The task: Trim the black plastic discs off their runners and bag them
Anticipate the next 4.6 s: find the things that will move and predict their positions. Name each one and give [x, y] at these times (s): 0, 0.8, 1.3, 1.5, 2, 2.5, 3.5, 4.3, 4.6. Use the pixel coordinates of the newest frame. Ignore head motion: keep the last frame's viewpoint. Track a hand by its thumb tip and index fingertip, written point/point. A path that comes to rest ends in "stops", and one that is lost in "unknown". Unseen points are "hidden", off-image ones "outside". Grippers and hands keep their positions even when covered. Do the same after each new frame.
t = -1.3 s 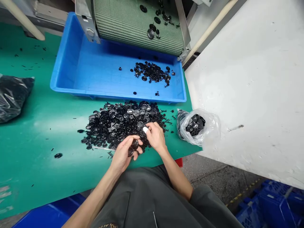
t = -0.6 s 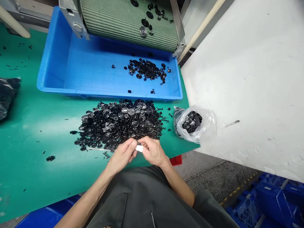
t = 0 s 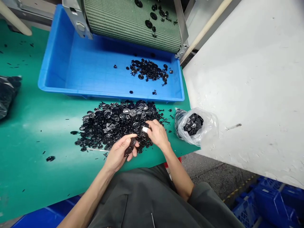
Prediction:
handful of black plastic discs: [130, 148] [139, 143] [139, 146] [137, 150] [137, 152] [126, 148] [132, 150] [134, 148] [136, 147]
left hand: [132, 139]/[137, 136] [142, 135]/[144, 134] [144, 141]/[144, 145] [142, 144]/[143, 147] [142, 147]/[141, 155] [126, 139]/[131, 143] [140, 147]/[141, 145] [141, 144]/[141, 146] [139, 140]/[139, 145]
right hand: [150, 128]/[145, 122] [149, 132]/[145, 125] [147, 142]/[143, 140] [142, 148]/[142, 145] [143, 148]/[141, 149] [141, 128]/[135, 123] [144, 144]/[137, 139] [148, 140]/[142, 137] [144, 142]/[139, 140]

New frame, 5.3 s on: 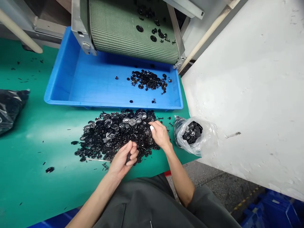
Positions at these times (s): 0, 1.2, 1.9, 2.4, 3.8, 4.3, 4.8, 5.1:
handful of black plastic discs: [129, 156] [132, 166] [131, 166] [131, 164] [136, 164] [141, 158] [196, 132] [199, 131]
left hand: [134, 142]/[135, 146] [139, 160]/[138, 166] [135, 156]/[137, 158] [136, 153]/[138, 153] [143, 161]/[145, 159] [147, 157]/[147, 157] [200, 134]/[201, 138] [208, 127]/[201, 132]
right hand: [155, 129]/[147, 123] [142, 164]/[136, 162] [149, 154]/[142, 150] [155, 146]/[150, 139] [145, 157]/[141, 151] [151, 149]/[145, 147] unknown

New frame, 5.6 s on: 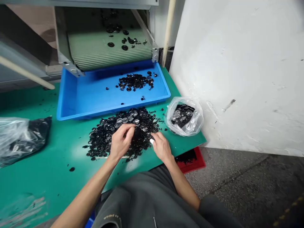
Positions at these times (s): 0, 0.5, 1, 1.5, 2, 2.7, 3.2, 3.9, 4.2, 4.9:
handful of black plastic discs: hidden hidden hidden hidden [127, 139] [121, 155] [120, 147] [123, 146] [126, 146] [127, 148]
large pile of black discs and runners: [123, 133] [122, 134] [119, 135] [116, 136] stops
left hand: [136, 129]/[139, 128] [138, 143]/[142, 138] [122, 140]/[125, 132] [119, 152]/[124, 143] [126, 141]/[129, 139] [118, 150]/[120, 162] [119, 144]/[125, 141] [123, 140]/[128, 143] [126, 142]/[129, 144] [129, 145]/[130, 146]
right hand: [156, 141]/[150, 134] [154, 137]/[148, 135] [147, 137]/[142, 134] [142, 134]/[133, 134] [131, 140]/[126, 137] [125, 157]/[119, 155] [139, 136]/[132, 133] [130, 143]/[127, 141] [131, 144]/[127, 142] [135, 141]/[128, 143]

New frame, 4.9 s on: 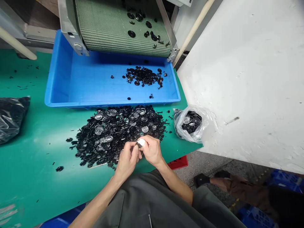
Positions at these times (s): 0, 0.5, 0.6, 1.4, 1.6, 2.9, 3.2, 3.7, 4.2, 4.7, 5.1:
handful of black plastic discs: [135, 148] [135, 143] [135, 142] [132, 152] [134, 150] [135, 144] [134, 148] [133, 150] [132, 152] [124, 148] [133, 150]
left hand: [138, 146]/[138, 147] [135, 141]/[134, 141] [134, 141]/[134, 140] [133, 144]/[134, 155] [134, 140]/[136, 150] [139, 137]/[139, 141] [138, 139]/[138, 145] [135, 143]/[136, 149] [133, 142]/[134, 153] [124, 139]/[129, 139] [135, 138]/[137, 141]
right hand: [143, 142]/[136, 143] [149, 131]/[144, 127] [149, 131]/[145, 128] [138, 149]/[134, 146] [141, 141]/[135, 141] [143, 139]/[137, 132] [143, 144]/[135, 135] [137, 149]/[131, 141] [137, 149]/[129, 144] [142, 133]/[138, 131] [142, 140]/[133, 137]

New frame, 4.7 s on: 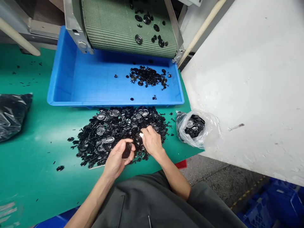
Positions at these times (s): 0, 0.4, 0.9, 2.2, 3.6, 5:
handful of black plastic discs: [126, 151] [135, 152] [133, 155] [124, 151] [130, 160] [135, 154]
left hand: [127, 141]/[132, 141] [137, 141]/[139, 143] [139, 153]/[142, 147] [127, 141]/[128, 143] [135, 155]/[134, 159] [139, 144]/[138, 150]
right hand: [145, 135]/[140, 132] [144, 143]/[135, 139] [138, 147]/[137, 145] [150, 135]/[147, 129] [140, 161]/[135, 159] [160, 134]/[154, 127]

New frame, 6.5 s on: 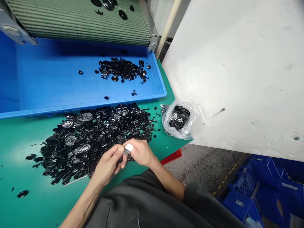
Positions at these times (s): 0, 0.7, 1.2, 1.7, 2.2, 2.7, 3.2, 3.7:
handful of black plastic discs: [122, 157] [119, 156] [127, 153] [121, 159] [120, 162] [127, 150] [116, 159] [113, 158]
left hand: [126, 147]/[125, 157] [121, 146]/[126, 145] [135, 142]/[136, 144] [128, 154]/[125, 163] [130, 158]/[123, 167] [128, 142]/[128, 151] [121, 145]/[124, 148] [117, 149]/[119, 145]
right hand: [133, 147]/[123, 145] [153, 134]/[145, 125] [145, 137]/[142, 132] [137, 156]/[126, 156] [132, 159]/[125, 159] [140, 144]/[132, 141] [144, 138]/[142, 130] [144, 138]/[139, 134]

